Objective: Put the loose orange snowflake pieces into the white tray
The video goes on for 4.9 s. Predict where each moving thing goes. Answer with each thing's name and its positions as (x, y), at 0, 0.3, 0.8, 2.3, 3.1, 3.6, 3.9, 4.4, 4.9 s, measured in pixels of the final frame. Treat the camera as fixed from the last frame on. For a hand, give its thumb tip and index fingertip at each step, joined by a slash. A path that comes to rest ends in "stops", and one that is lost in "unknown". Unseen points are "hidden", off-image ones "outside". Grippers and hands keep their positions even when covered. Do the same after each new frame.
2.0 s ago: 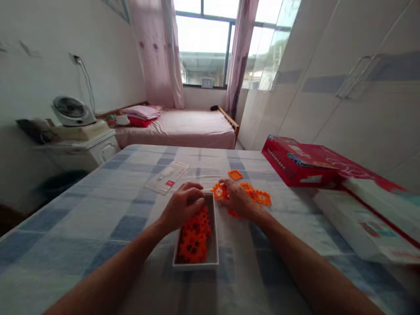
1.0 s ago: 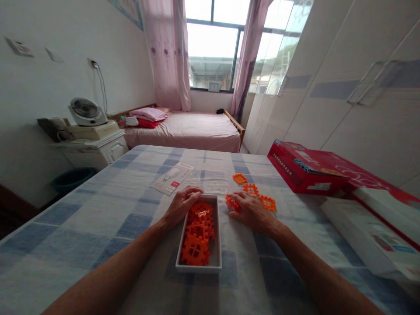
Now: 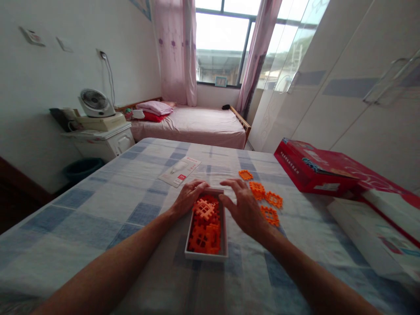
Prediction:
pair of orange snowflake pieces: (264, 194) (264, 194) (269, 189) (209, 203) hidden hidden hidden hidden hidden
orange snowflake piece: (270, 216) (270, 216) (270, 216) (270, 216) (267, 211) (244, 174) (249, 171) (221, 193) (205, 202)
solid orange square piece: (245, 175) (245, 175) (245, 175) (245, 175) (245, 175) (243, 175) (247, 174) (216, 213) (212, 239)
left hand: (206, 183)/(210, 189) (210, 190)/(214, 188) (209, 187)/(212, 189) (206, 185)/(212, 188) (209, 185)/(212, 189) (208, 185)/(211, 189) (206, 185)/(211, 190) (207, 184)/(210, 190) (195, 178)/(201, 178)
right hand: (223, 195)/(220, 185) (263, 197)/(268, 186) (260, 190)/(261, 180) (216, 201)/(211, 188) (266, 216)/(265, 210) (240, 174)/(244, 173) (249, 170)/(248, 170) (219, 194)/(213, 201) (218, 219)/(215, 213)

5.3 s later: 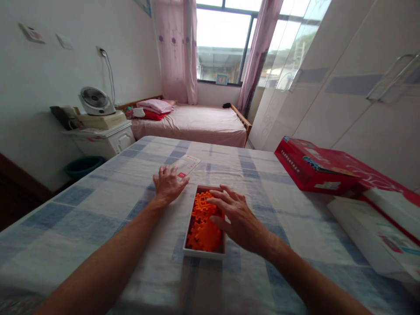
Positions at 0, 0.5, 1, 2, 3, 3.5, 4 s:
white light-bulb box lid: (182, 169) (182, 169) (182, 169) (182, 169) (172, 161) (203, 181) (212, 214)
left hand: (187, 177)/(178, 168) (182, 178)/(178, 172) (185, 179)/(175, 172) (190, 180)/(178, 170) (172, 165)/(175, 161) (183, 186)/(194, 184) (199, 212)/(203, 203)
right hand: (214, 217)/(207, 203) (223, 190)/(217, 192) (219, 201)/(213, 200) (229, 197)/(219, 197) (240, 191)/(231, 190) (247, 181)/(238, 168) (236, 195)/(224, 183)

